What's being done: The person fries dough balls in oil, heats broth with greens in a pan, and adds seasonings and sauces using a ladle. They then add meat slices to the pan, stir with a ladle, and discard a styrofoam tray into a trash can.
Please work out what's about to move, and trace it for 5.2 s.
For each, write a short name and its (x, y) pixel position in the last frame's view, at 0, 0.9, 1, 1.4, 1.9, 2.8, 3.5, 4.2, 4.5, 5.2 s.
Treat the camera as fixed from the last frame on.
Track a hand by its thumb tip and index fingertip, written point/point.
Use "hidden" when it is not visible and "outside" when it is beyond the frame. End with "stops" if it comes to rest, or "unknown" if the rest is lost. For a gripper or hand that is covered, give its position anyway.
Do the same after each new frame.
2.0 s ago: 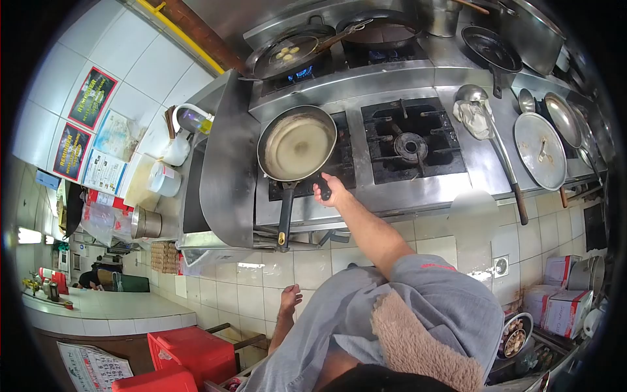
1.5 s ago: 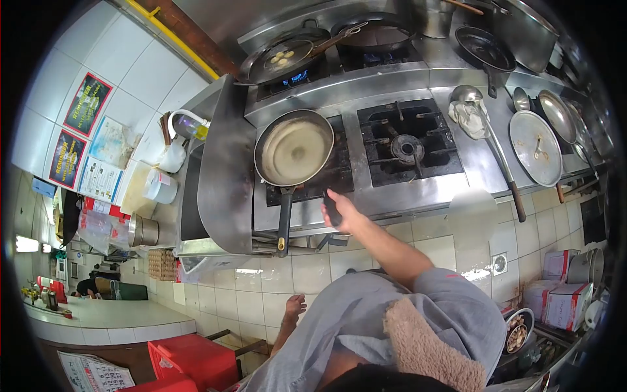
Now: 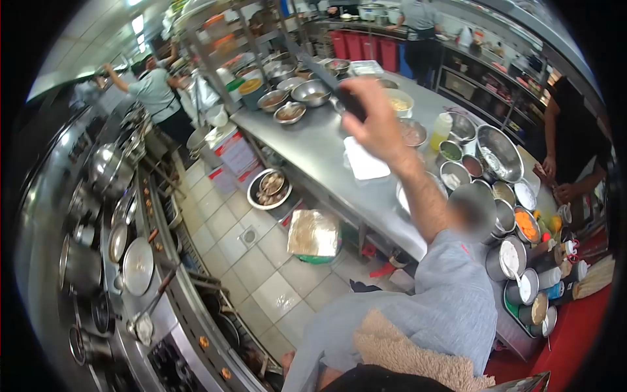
bunch of leafy greens: hidden (356, 108) (356, 108) (356, 108) (350, 111) (339, 117) (343, 128) (331, 123) (330, 115) (201, 279)
shiny steel mixing bowl: hidden (351, 103) (351, 103) (351, 103) (352, 100) (350, 109) (345, 119) stops
left hand: (291, 346)/(293, 347) (279, 291)/(278, 294) (275, 290)/(275, 294) (267, 294)/(269, 298) (274, 277)/(276, 283) (277, 266)/(277, 270) (281, 284)/(281, 289) (283, 285)/(283, 289) (281, 287)/(283, 292) (292, 365)/(296, 368)

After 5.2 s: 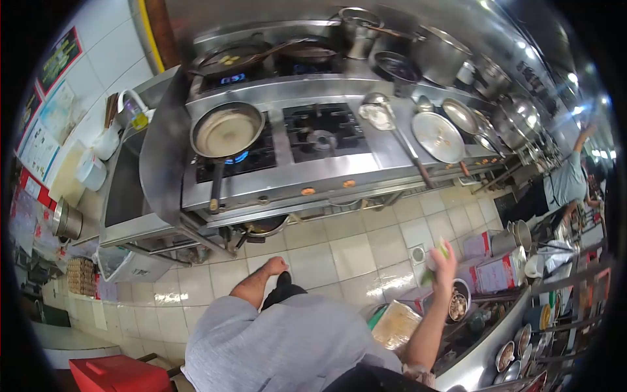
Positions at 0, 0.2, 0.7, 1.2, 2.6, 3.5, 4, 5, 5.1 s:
bunch of leafy greens: (436, 263) (319, 172) (217, 134) (230, 128) hidden hidden hidden hidden hidden
small steel bowl of broth: hidden hidden hidden hidden (512, 354) (492, 362) stops
clear plastic bag: hidden hidden hidden hidden (508, 356) (484, 366) (483, 365) (489, 366) (488, 366)
left hand: (289, 267)/(284, 267) (238, 250)/(236, 252) (227, 313)/(225, 315) (233, 267)/(232, 270) (515, 344)/(515, 345) (499, 367)/(500, 364) (494, 365)/(492, 367) (494, 370)/(495, 368) (499, 370)/(499, 367)
right hand: (433, 250)/(441, 240) (307, 169)/(315, 156) (220, 146)/(219, 132) (269, 135)/(274, 121) (472, 359)/(472, 361) (496, 363)/(496, 366) (494, 366)/(491, 368) stops

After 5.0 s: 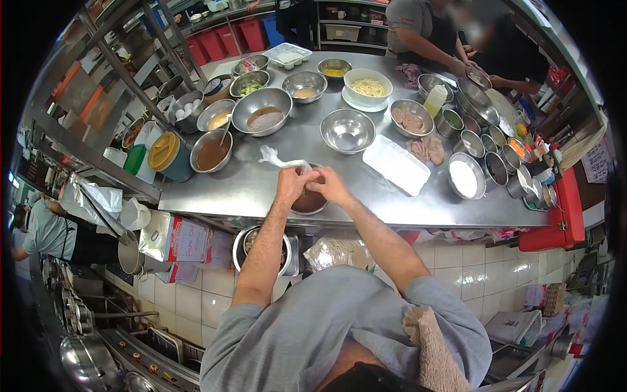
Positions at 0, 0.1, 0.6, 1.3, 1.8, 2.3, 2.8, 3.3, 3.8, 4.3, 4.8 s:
left hand: (315, 174)/(307, 173) (310, 169)/(303, 170) (292, 156)/(290, 161) (299, 165)/(299, 161) (274, 177)/(289, 178) (287, 180)/(283, 173) (286, 167)/(282, 161) (328, 225)/(326, 221) (336, 362)/(349, 371) outside outside
right hand: (310, 182)/(313, 173) (313, 181)/(315, 177) (315, 161)/(317, 160) (302, 159)/(304, 166) (337, 156)/(336, 161) (335, 152)/(336, 154) (341, 174)/(334, 160) (353, 169)/(351, 156) (410, 274)/(415, 268) outside outside

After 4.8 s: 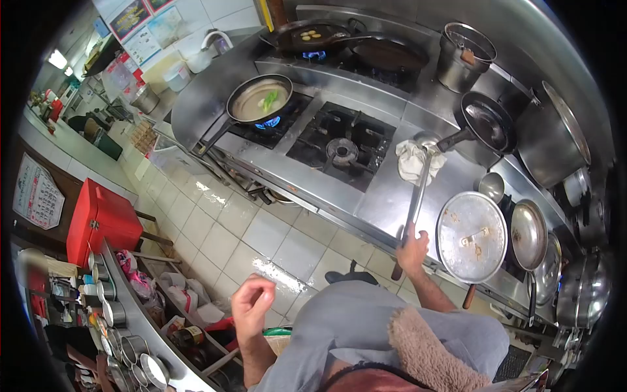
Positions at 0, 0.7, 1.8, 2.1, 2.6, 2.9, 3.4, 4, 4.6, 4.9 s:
long steel ladle with dark handle: (416, 201) (193, 304) hidden hidden hidden hidden hidden hidden hidden hidden
left hand: (272, 294)/(272, 286) (249, 343)/(246, 335) outside outside outside unknown
right hand: (404, 246)/(413, 222) (303, 256)/(298, 224) outside outside outside outside outside outside outside outside

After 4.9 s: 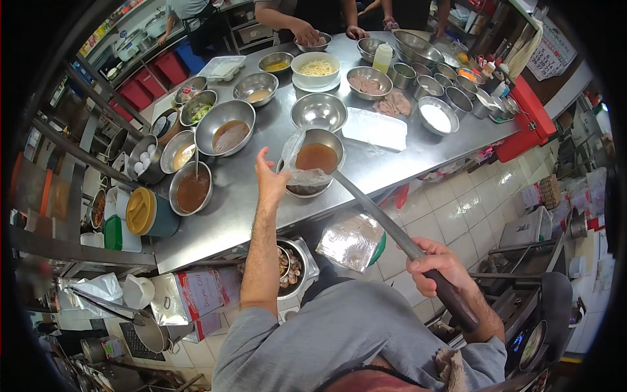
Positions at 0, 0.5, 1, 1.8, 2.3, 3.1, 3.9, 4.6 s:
clear plastic bag: (304, 169) (301, 164) (315, 160) (319, 164) (316, 163) (321, 165) (303, 168) (304, 167)
long steel ladle with dark handle: (376, 214) (390, 220) (442, 226) (543, 353) (523, 370) (524, 274) (364, 206) (368, 211)
left hand: (286, 176)/(265, 149) (279, 169)/(263, 150) (280, 164)/(263, 147) (290, 157)/(274, 154) (298, 157)/(274, 152) (298, 166)/(273, 152) (289, 165)/(278, 147) (288, 167)/(277, 147)
right hand: (416, 263)/(404, 250) (442, 279)/(422, 257) (487, 296)/(473, 273) (543, 371)/(542, 364) (517, 373)/(518, 375) (516, 322)/(518, 303) (396, 280)/(395, 245) (407, 272)/(394, 247)

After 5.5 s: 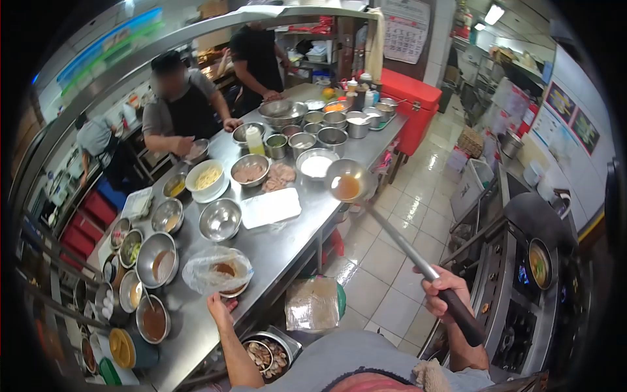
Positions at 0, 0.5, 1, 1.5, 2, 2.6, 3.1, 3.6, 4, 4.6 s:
long steel ladle with dark handle: (397, 238) (513, 253) (539, 292) (533, 290) (532, 299) stops
left hand: (215, 291)/(219, 291) (218, 291)/(216, 289) (306, 263)/(308, 266) (516, 266)/(517, 264) (466, 225)/(465, 225) (409, 173)/(408, 175) (398, 164)/(397, 165) (391, 185)/(391, 187) (376, 259)/(374, 261) (384, 316)/(382, 320)
right hand: (441, 282)/(419, 270) (528, 276)/(521, 272) (540, 293)/(540, 294) (532, 299)/(538, 290) (541, 209)/(541, 202) (475, 102)/(471, 104) (474, 96)/(466, 93) (459, 86)/(460, 90) (397, 145)/(392, 148) (363, 227)/(363, 231)

